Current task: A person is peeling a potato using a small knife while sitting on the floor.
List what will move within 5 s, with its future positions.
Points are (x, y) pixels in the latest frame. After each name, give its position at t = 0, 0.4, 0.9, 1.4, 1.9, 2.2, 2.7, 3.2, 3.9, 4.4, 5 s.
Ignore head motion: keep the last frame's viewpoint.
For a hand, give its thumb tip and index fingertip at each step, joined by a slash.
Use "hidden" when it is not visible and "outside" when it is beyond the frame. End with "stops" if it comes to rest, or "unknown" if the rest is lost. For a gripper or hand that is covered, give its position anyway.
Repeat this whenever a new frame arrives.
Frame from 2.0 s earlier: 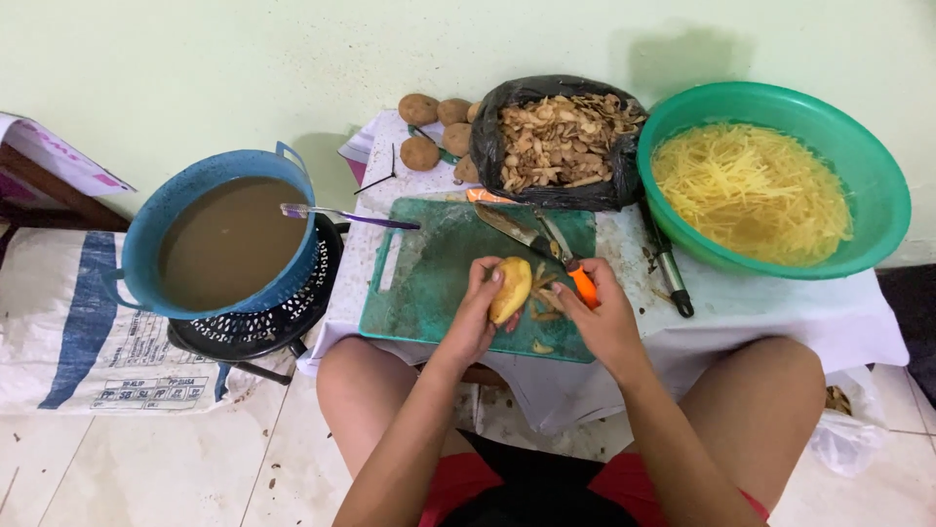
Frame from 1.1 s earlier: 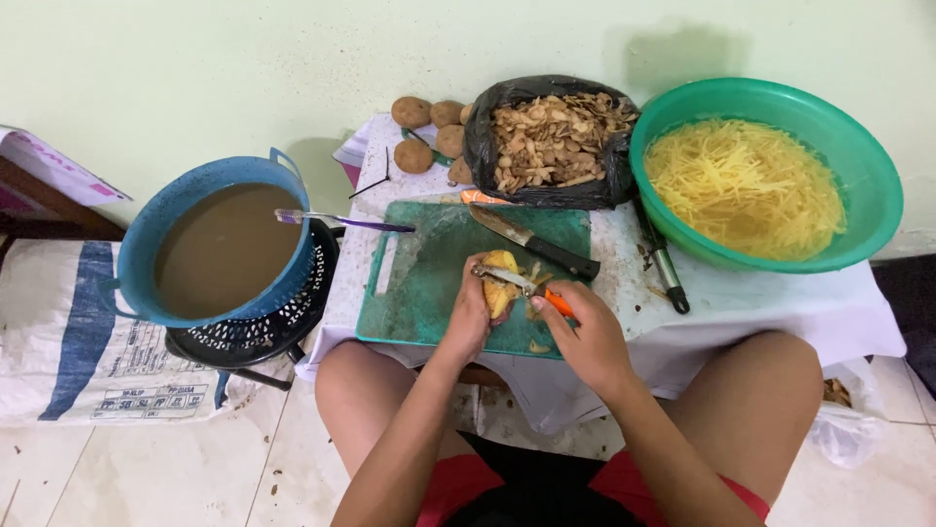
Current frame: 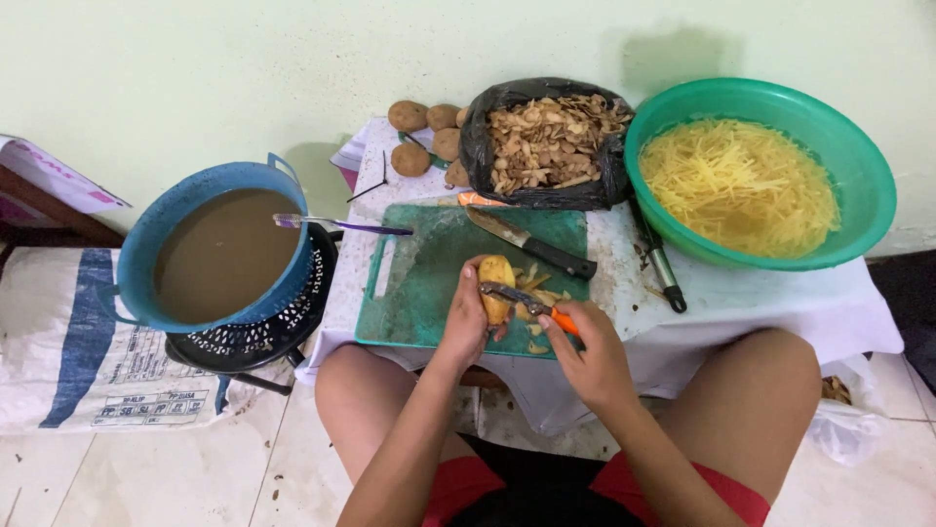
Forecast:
partly peeled potato: (497, 287) (500, 288) (524, 301) (507, 294) (511, 304) (527, 309) (506, 305) (528, 320) (510, 312) (514, 305) (501, 293)
orange-handled peeler: (541, 309) (537, 294) (560, 261) (553, 300) (555, 306) (570, 280) (561, 316) (562, 290) (565, 313) (574, 282) (546, 315)
left hand: (462, 265)/(494, 256) (475, 272)/(493, 257) (504, 285)/(522, 272) (480, 272)/(501, 256) (485, 281)/(510, 270) (510, 288)/(529, 286) (483, 276)/(511, 279) (515, 291)/(533, 297) (487, 281)/(513, 284) (491, 276)/(521, 280) (469, 265)/(492, 268)
right hand: (545, 317)/(551, 315) (541, 302)/(543, 303) (558, 268)/(561, 274) (553, 304)/(554, 313) (564, 309)/(561, 316) (568, 290)/(573, 285) (567, 320)/(567, 327) (561, 299)/(563, 301) (565, 316)/(564, 329) (576, 286)/(572, 301) (550, 324)/(554, 322)

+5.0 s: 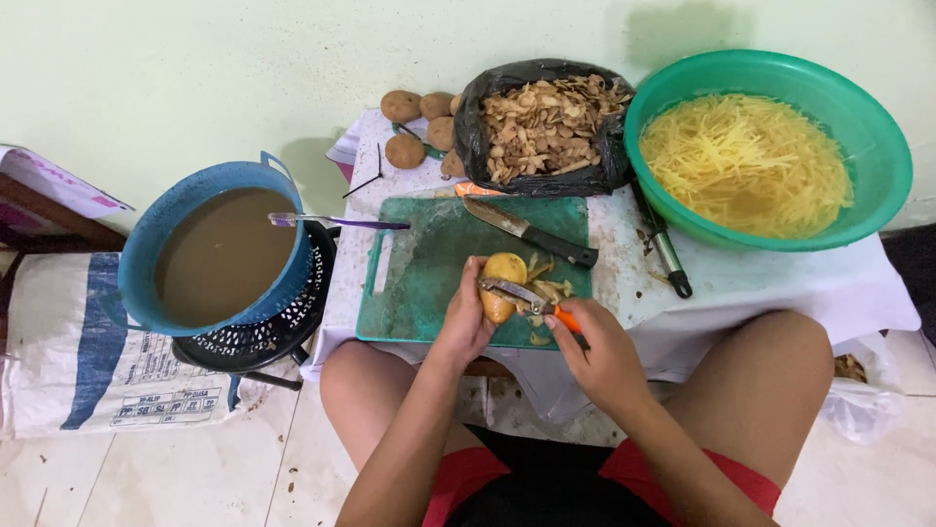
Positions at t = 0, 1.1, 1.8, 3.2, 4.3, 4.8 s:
partly peeled potato: (502, 285) (500, 282) (503, 278) (502, 286) (504, 286) (524, 296)
orange-handled peeler: (546, 307) (549, 286) (542, 283) (542, 294) (554, 302) (563, 274)
left hand: (468, 259)/(492, 261) (473, 261)/(487, 254) (477, 265)/(486, 253) (477, 266)/(486, 262) (477, 277)/(499, 262) (513, 290)/(522, 265)
right hand: (550, 316)/(554, 314) (547, 300)/(555, 299) (544, 292)/(550, 297) (542, 302)/(557, 301) (555, 309)/(559, 321) (565, 279)/(569, 297)

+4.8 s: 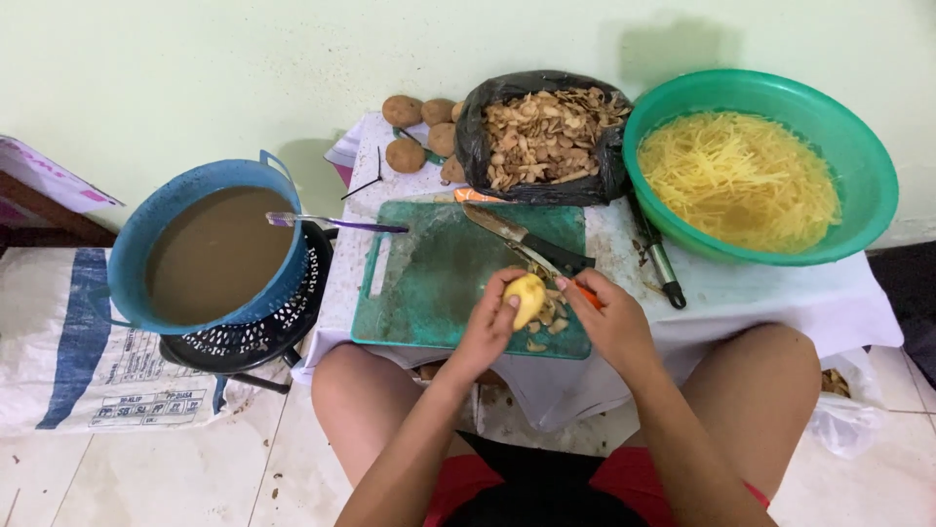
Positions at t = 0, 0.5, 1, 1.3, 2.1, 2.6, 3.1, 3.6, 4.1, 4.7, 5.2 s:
partly peeled potato: (524, 299) (514, 292) (526, 301) (521, 294) (502, 287) (507, 288) (495, 284) (496, 293) (487, 284) (486, 286) (508, 296)
orange-handled peeler: (563, 278) (561, 311) (578, 276) (571, 311) (562, 303) (553, 288) (556, 293) (562, 276) (548, 303) (537, 308) (561, 265)
left hand: (513, 293)/(523, 269) (487, 289)/(509, 266) (509, 293)/(520, 273) (506, 291)/(512, 270) (482, 277)/(499, 265) (497, 279)/(505, 263) (474, 264)/(490, 258) (476, 273)/(491, 270) (463, 261)/(480, 261) (458, 261)/(482, 263) (482, 268)/(505, 269)
right hand: (565, 283)/(568, 301) (562, 324)/(571, 330) (582, 281)/(585, 294) (574, 320)/(580, 328) (561, 309)/(566, 326) (556, 294)/(560, 312) (558, 300)/(556, 308) (558, 285)/(563, 295) (548, 311)/(550, 325) (536, 317)/(547, 314) (558, 280)/(566, 275)

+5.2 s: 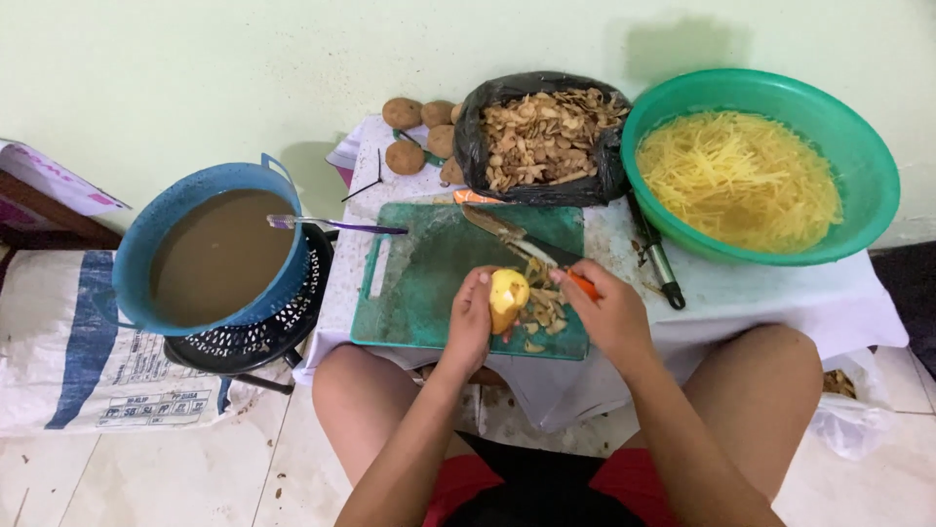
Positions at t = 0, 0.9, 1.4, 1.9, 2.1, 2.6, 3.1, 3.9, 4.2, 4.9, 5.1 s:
partly peeled potato: (507, 299) (502, 295) (498, 292) (490, 289) (485, 288) (494, 294) (512, 295) (477, 279) (484, 279) (492, 280) (504, 299)
orange-handled peeler: (560, 268) (542, 288) (535, 272) (552, 279) (542, 297) (553, 258) (545, 252) (540, 289) (530, 308) (532, 277) (544, 255)
left hand: (482, 271)/(504, 272) (477, 268)/(497, 270) (474, 262)/(490, 263) (467, 262)/(490, 265) (464, 261)/(489, 263) (472, 264)/(498, 273) (512, 327)/(502, 270) (440, 258)/(485, 264) (453, 250)/(500, 261) (471, 249)/(499, 277) (491, 257)/(510, 291)
right hand: (557, 282)/(565, 277) (540, 297)/(553, 296) (531, 280)/(542, 280) (547, 291)/(557, 290) (539, 309)/(549, 305) (551, 264)/(551, 277) (526, 271)/(541, 277) (544, 299)/(540, 307) (535, 322)/(538, 312) (531, 289)/(541, 276) (546, 266)/(547, 268)

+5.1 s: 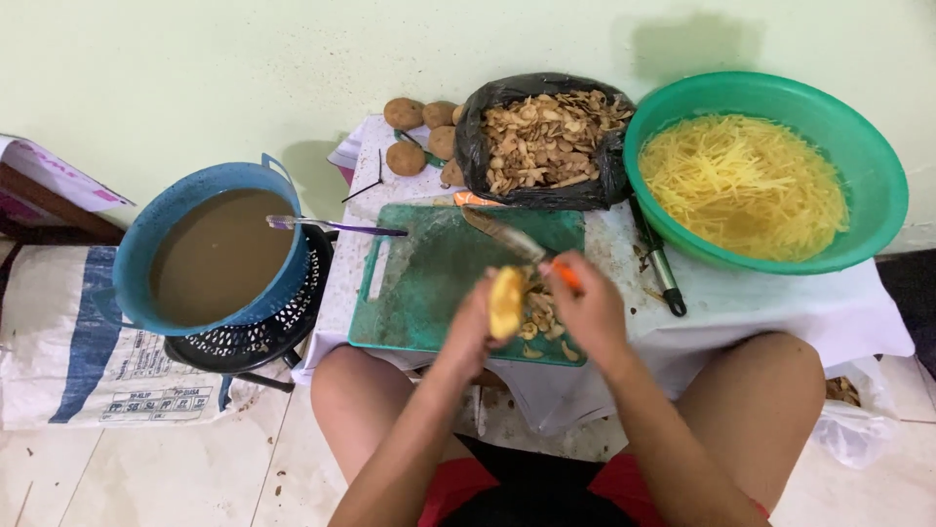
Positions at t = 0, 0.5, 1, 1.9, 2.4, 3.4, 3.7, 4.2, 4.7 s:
partly peeled potato: (506, 303) (489, 287) (490, 295) (497, 288) (513, 294) (498, 285) (486, 283) (492, 289) (496, 289)
orange-handled peeler: (547, 259) (533, 291) (532, 284) (554, 299) (565, 271) (563, 286) (540, 308) (534, 297) (565, 246)
left hand: (493, 261)/(512, 295) (469, 252)/(492, 282) (471, 261)/(490, 281) (477, 270)/(501, 260) (507, 284)/(517, 272) (474, 272)/(494, 260) (463, 260)/(488, 259) (467, 263)/(495, 268) (472, 262)/(496, 264)
right hand: (548, 270)/(550, 273) (535, 305)/(543, 298) (529, 294)/(537, 295) (556, 313)/(558, 318) (562, 285)/(573, 286) (562, 296)/(567, 307) (539, 321)/(548, 316) (533, 307)/(542, 298) (563, 255)/(570, 263)

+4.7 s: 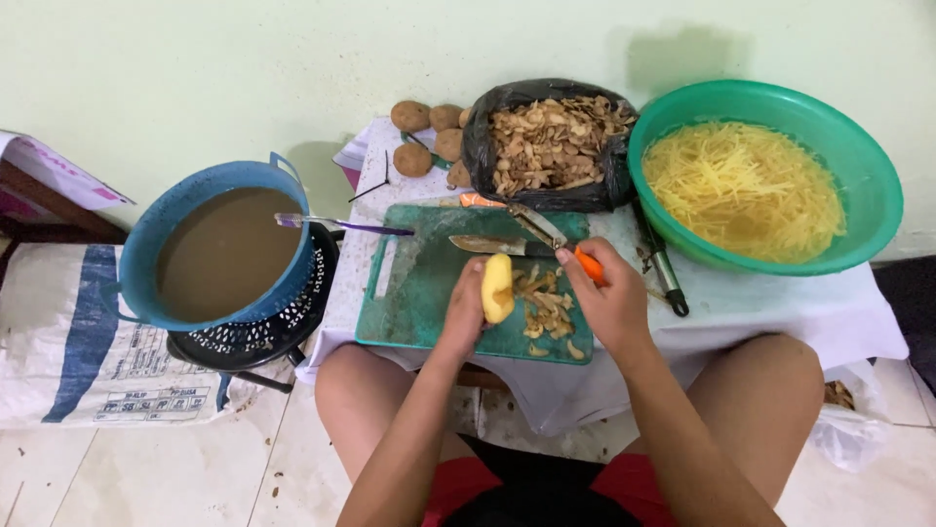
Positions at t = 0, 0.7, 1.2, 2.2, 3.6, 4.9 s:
partly peeled potato: (497, 288) (478, 277) (483, 276) (499, 277) stops
orange-handled peeler: (566, 246) (529, 302) (523, 294) (536, 250) (527, 275) (533, 272)
left hand: (473, 261)/(497, 264) (447, 257)/(480, 264) (457, 254)/(493, 272) (477, 250)/(505, 272) (466, 258)/(482, 259) (466, 259)/(491, 264)
right hand: (564, 254)/(571, 262) (528, 309)/(539, 305) (526, 303)/(533, 298) (542, 259)/(547, 257) (528, 284)/(535, 281) (527, 282)/(543, 278)

